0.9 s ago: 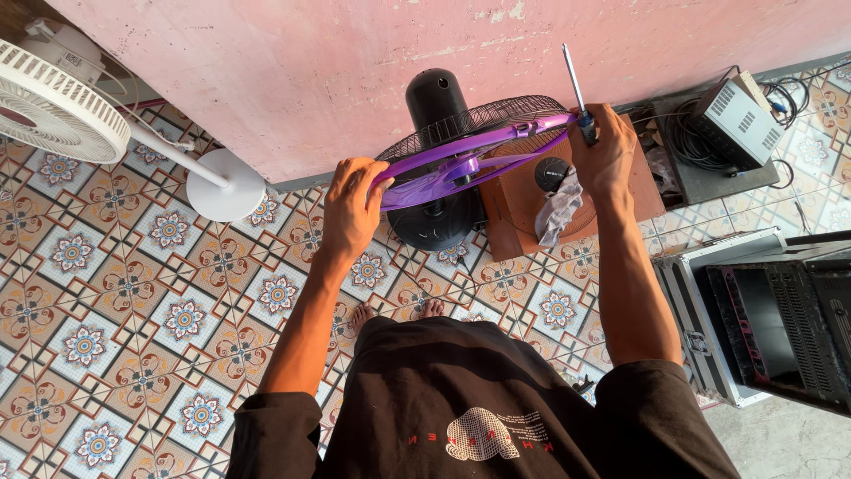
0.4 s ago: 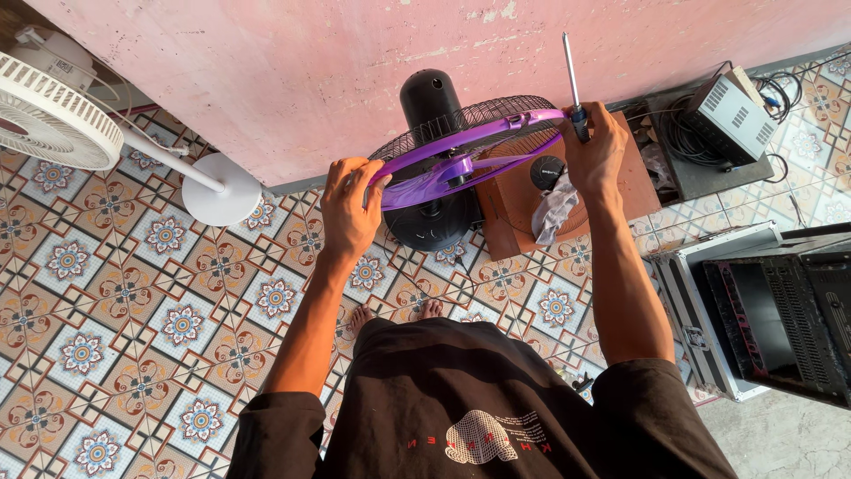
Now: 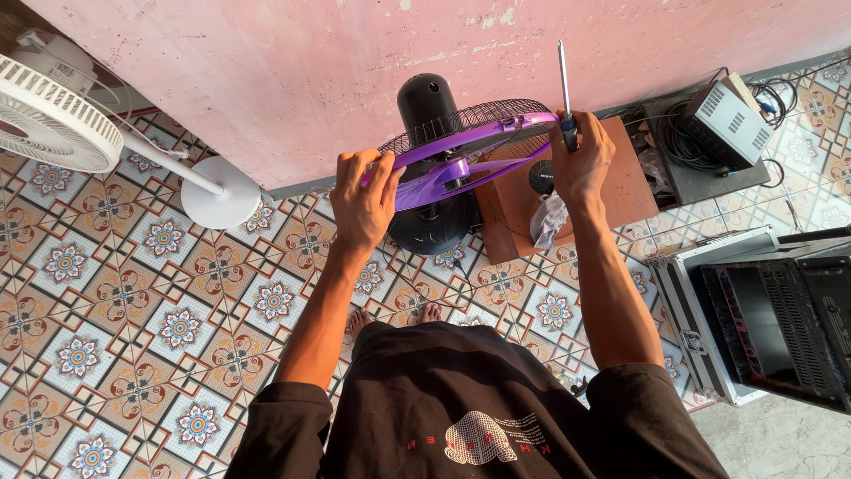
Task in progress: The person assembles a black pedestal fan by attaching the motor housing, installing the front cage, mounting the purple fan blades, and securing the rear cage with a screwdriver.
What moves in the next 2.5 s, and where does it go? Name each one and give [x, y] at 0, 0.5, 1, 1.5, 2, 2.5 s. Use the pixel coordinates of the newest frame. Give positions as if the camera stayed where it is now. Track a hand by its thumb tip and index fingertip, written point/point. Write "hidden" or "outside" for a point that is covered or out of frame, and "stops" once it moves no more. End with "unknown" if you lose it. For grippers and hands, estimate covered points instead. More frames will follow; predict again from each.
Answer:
screwdriver with dark handle: [565, 96] [555, 106] [555, 110] [550, 112] stops
purple plastic fan cage ring: [457, 140] [459, 138] [465, 145] [470, 143] stops
left hand: [402, 168]/[393, 151] [442, 146]/[455, 122] [461, 145]/[463, 123] [465, 145]/[467, 129] [473, 152]/[466, 138] [471, 155]/[464, 142]
right hand: [551, 120]/[563, 116] [550, 126]/[560, 113] [543, 133]/[559, 118] [534, 130]/[551, 121] stops

